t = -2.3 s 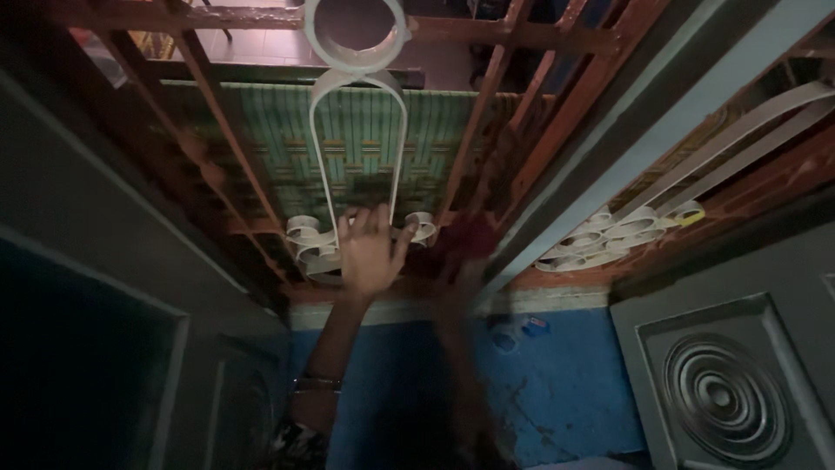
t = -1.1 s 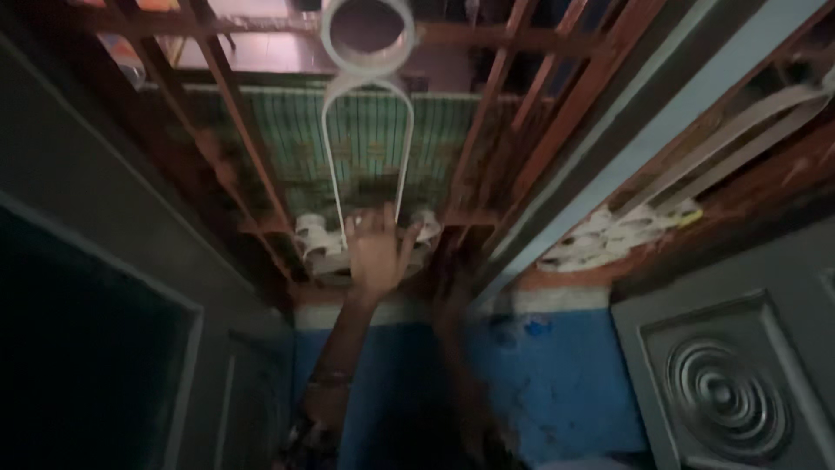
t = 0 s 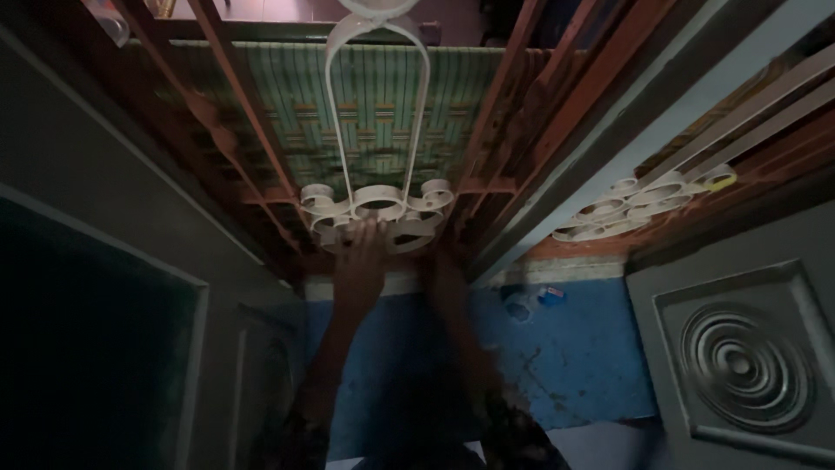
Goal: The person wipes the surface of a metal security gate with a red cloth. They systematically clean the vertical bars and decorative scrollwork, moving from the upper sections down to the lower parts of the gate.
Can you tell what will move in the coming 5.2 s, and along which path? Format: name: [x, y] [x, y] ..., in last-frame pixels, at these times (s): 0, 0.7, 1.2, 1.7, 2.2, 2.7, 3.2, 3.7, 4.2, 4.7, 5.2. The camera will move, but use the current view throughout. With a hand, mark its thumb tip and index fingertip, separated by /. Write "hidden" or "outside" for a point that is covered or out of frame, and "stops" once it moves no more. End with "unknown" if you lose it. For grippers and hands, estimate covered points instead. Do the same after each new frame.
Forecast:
red cloth: [441, 258] [436, 259] [442, 261] [448, 274] [390, 291] [381, 250] [413, 262] [328, 277] [342, 245] [309, 231] [386, 260]
left hand: [385, 255]/[382, 224] [385, 273]/[368, 232] [396, 275]/[373, 233] [408, 271]/[379, 238] [374, 288]/[369, 281] [383, 244]/[370, 232] [374, 228]/[372, 221] [359, 264]/[348, 244] [333, 250]/[315, 243] [332, 250]/[313, 227] [361, 255]/[344, 227]
right hand: [424, 263]/[431, 252] [432, 259]/[433, 240] [441, 254]/[432, 264] [438, 262]/[437, 266] [423, 289]/[414, 266] [434, 245]/[454, 204] [418, 218]/[440, 181] [423, 215]/[419, 199] [420, 217]/[428, 186] [415, 221]/[433, 183] [414, 221]/[432, 184]

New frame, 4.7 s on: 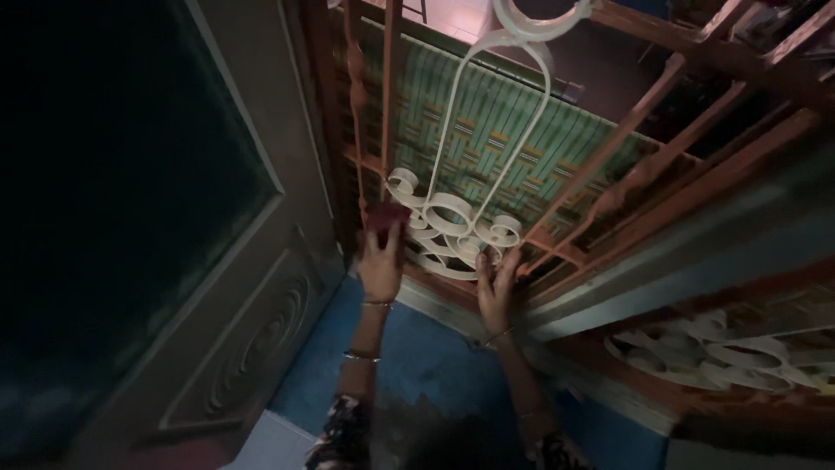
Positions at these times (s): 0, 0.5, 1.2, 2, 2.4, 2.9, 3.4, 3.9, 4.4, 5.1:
red cloth: [386, 219] [437, 282] [456, 292] [409, 239] [406, 239] [397, 249] [393, 236] [464, 258] [458, 273] [407, 361]
left hand: [396, 246]/[391, 217] [416, 266]/[416, 233] [439, 254]/[432, 227] [426, 249]/[419, 222] [424, 245]/[417, 224] [394, 250]/[393, 222] [412, 256]/[405, 221] [468, 291]/[470, 268] [474, 307]/[474, 284] [431, 301]/[435, 287]
right hand: [483, 259]/[517, 234] [482, 258]/[515, 233] [479, 255]/[515, 232] [481, 255]/[518, 232] [480, 259]/[518, 236] [479, 258]/[512, 233] [478, 259]/[512, 236] [506, 271]/[519, 249] [513, 267]/[516, 249] [501, 266]/[502, 250]

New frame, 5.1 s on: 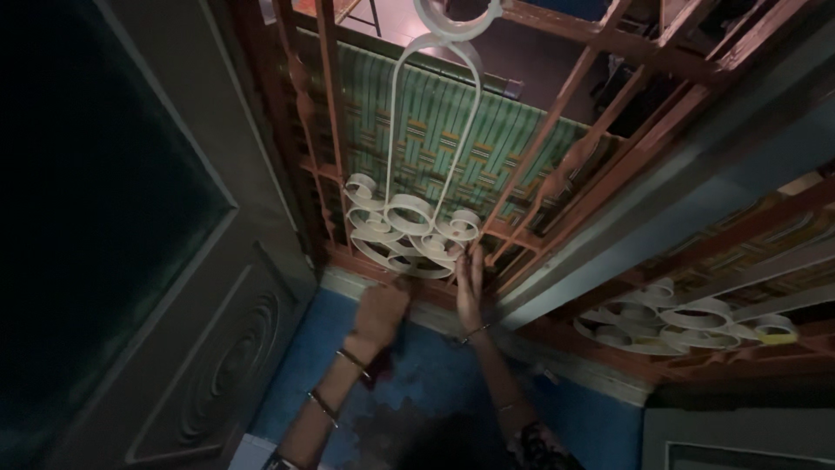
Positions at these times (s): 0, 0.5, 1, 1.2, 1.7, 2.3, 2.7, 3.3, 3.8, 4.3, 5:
red cloth: [381, 359] [416, 261] [431, 252] [418, 255] [415, 258] [421, 298] [402, 260] [323, 308] [421, 258] [415, 269] [423, 272]
left hand: [399, 297]/[402, 284] [426, 270]/[434, 239] [426, 250]/[419, 245] [432, 270]/[430, 243] [427, 281]/[431, 236] [413, 295]/[407, 263] [428, 295]/[438, 271] [371, 308]/[377, 305] [415, 260]/[403, 247] [439, 285]/[433, 254] [441, 276]/[442, 246]
right hand: [464, 256]/[465, 241] [468, 254]/[477, 236] [460, 257]/[475, 235] [458, 257]/[473, 235] [460, 256]/[475, 237] [457, 258]/[472, 237] [458, 260]/[469, 237] [452, 257]/[459, 237] [456, 259]/[468, 237] [466, 263]/[476, 243] [480, 274]/[469, 251]

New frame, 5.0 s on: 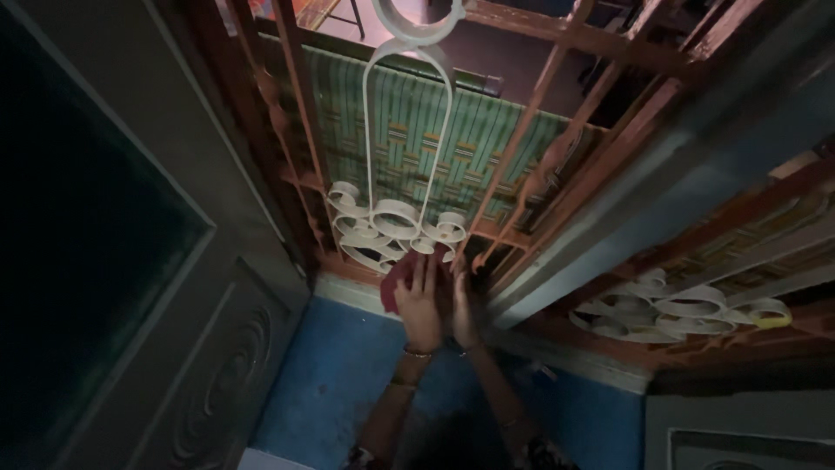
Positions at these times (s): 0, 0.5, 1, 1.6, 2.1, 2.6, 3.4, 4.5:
red cloth: [411, 279] [410, 269] [403, 271] [394, 273] [378, 266] [383, 270] [416, 289] [409, 285]
left hand: [429, 282]/[429, 252] [405, 287]/[401, 262] [393, 282]/[387, 249] [384, 291]/[383, 267] [333, 206]/[302, 166] [339, 202]/[304, 156] [340, 202]/[311, 160] [375, 313]/[361, 272]
right hand: [470, 277]/[458, 254] [456, 271]/[456, 249] [449, 271]/[456, 247] [399, 284]/[403, 262] [364, 287]/[380, 254] [378, 267]/[388, 239] [412, 311]/[414, 278] [407, 276]/[408, 250]

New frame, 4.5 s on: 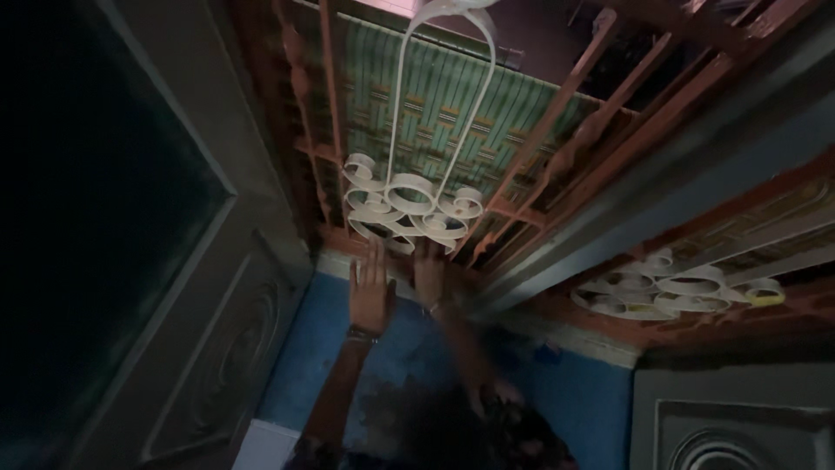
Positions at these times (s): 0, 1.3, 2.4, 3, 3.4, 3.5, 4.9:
red cloth: [424, 258] [410, 272] [373, 240] [380, 265] [360, 232] [366, 238] [355, 228]
left hand: [389, 285]/[377, 244] [380, 293]/[370, 272] [384, 250]/[386, 227] [379, 263]/[369, 248] [372, 248]/[362, 226] [378, 262]/[374, 235] [382, 244]/[353, 223]
right hand: [422, 249]/[424, 224] [423, 278]/[422, 254] [449, 252]/[471, 235] [447, 253]/[468, 235] [444, 257]/[470, 233] stops

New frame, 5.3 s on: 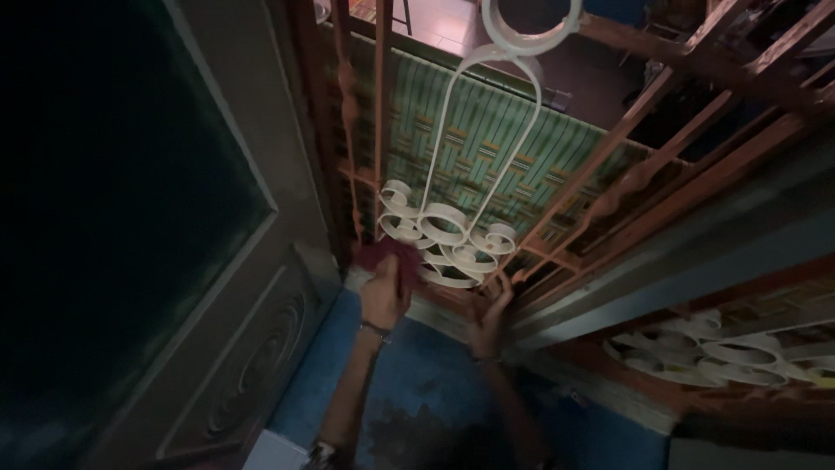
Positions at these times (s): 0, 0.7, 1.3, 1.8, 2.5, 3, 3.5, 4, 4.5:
red cloth: [389, 261] [392, 257] [401, 256] [402, 255] [404, 266] [408, 271] [412, 280] [419, 281] [411, 278]
left hand: [402, 276]/[391, 245] [407, 271]/[390, 241] [416, 278]/[406, 240] [412, 272]/[410, 236] [425, 277]/[418, 254] [421, 277]/[412, 259] [421, 294]/[408, 274] [439, 293]/[433, 261] [432, 292]/[435, 264]

